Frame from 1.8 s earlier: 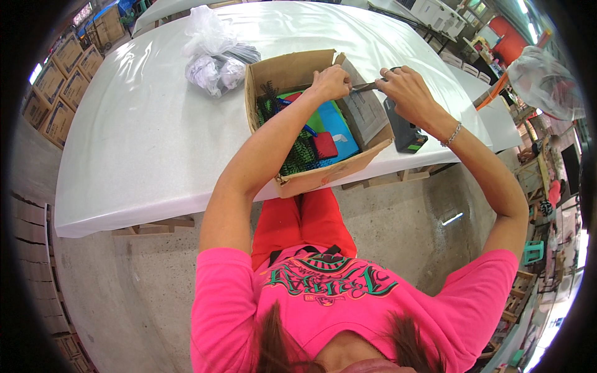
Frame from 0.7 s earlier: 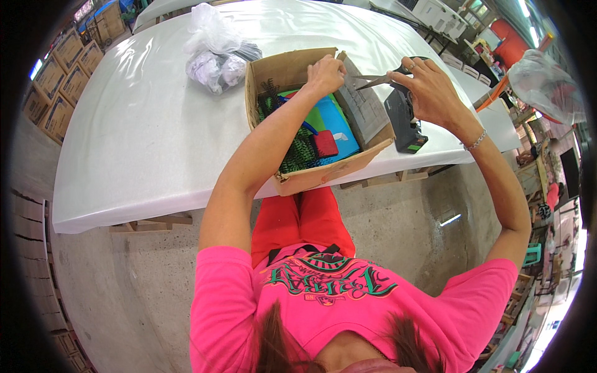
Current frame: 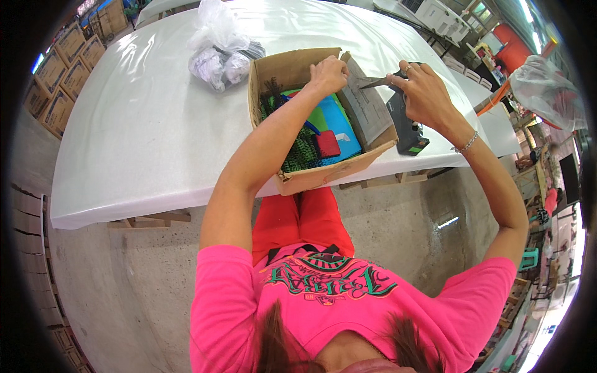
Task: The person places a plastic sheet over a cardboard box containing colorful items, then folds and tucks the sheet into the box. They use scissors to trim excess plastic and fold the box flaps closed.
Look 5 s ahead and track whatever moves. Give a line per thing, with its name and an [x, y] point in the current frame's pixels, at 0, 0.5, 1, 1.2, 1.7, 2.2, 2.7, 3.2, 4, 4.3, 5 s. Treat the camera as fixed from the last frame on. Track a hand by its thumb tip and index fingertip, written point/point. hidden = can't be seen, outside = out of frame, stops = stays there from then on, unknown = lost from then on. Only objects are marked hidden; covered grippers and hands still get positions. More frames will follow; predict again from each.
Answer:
open cardboard box: [321, 120] [321, 121] [321, 121] [322, 121] [321, 122] [321, 122] [318, 121] [320, 120] [335, 120] [326, 120] [321, 118]
gray-handled scissors: [385, 81] [385, 83] [385, 84] [385, 83] [381, 77] [362, 87] [360, 85] [350, 96] [362, 70] [347, 76] [372, 70]
left hand: [344, 77]/[345, 74] [345, 80]/[344, 77] [344, 80]/[344, 76] [344, 80]/[344, 77] [330, 36]/[336, 34] [301, 68]/[300, 63] [304, 104]/[300, 93] [298, 118]/[295, 103] [286, 90]/[291, 81] [267, 70]/[273, 57] [297, 77]/[320, 49]
right hand: [412, 95]/[395, 76] [411, 94]/[396, 80] [405, 91]/[397, 86] [406, 90]/[397, 86] [407, 87]/[386, 70] [391, 103]/[369, 78] [383, 92]/[366, 78] [369, 102]/[362, 97] [354, 77]/[346, 77] [342, 90]/[338, 92] [362, 77]/[357, 85]

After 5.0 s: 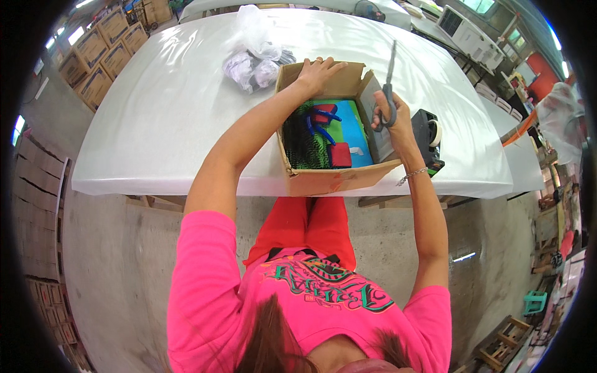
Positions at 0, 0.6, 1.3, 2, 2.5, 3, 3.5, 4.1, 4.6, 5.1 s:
open cardboard box: [334, 127] [336, 127] [339, 129] [294, 121] [292, 117] [320, 107] [328, 106] [337, 107] [345, 109] [347, 110]
gray-handled scissors: [388, 86] [406, 73] [400, 107] [394, 131] stops
left hand: [323, 89]/[347, 63] [306, 85]/[311, 69] [307, 139]/[314, 120] [212, 103]/[222, 95] [237, 120]/[218, 96] [272, 71]/[275, 56] [341, 159]/[345, 143] [318, 150]/[319, 137] [329, 150]/[344, 131] [334, 144]/[337, 136]
right hand: [378, 92]/[375, 100] [387, 87]/[387, 77] [398, 126]/[401, 125] [354, 165]/[342, 152] [369, 131]/[356, 124] [363, 161]/[366, 150] [374, 140]/[374, 120] [347, 129]/[346, 121] [342, 132]/[341, 121] [342, 134]/[344, 116]

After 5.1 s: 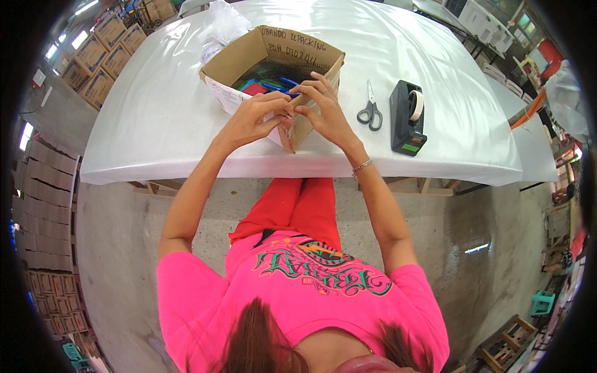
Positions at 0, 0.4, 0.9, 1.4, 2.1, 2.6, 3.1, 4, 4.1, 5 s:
strip of clear tape: hidden hidden hidden hidden hidden hidden hidden [422, 130] [421, 130] [304, 120]
left hand: [285, 120]/[289, 111] [289, 117]/[296, 104] [288, 118]/[295, 102] [293, 119]/[295, 103] [302, 118]/[300, 108] [296, 123]/[303, 107] [293, 119]/[298, 105] [293, 113]/[295, 108] [294, 113]/[294, 107] [298, 112]/[293, 110]
right hand: [298, 109]/[298, 91] [292, 137]/[300, 122] [292, 131]/[297, 124] [273, 144]/[267, 140] [288, 129]/[304, 120] [374, 132]/[377, 129] [423, 129]/[420, 133] [429, 134]/[424, 136] [427, 139]/[422, 143] [309, 128]/[315, 125]

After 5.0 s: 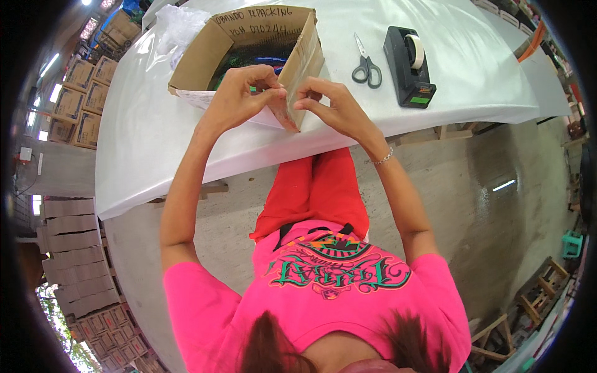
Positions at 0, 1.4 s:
strip of clear tape: [290, 99] [275, 94]
left hand: [281, 92]/[275, 91] [273, 106]/[275, 84]
right hand: [298, 106]/[304, 100] [284, 89]/[296, 92]

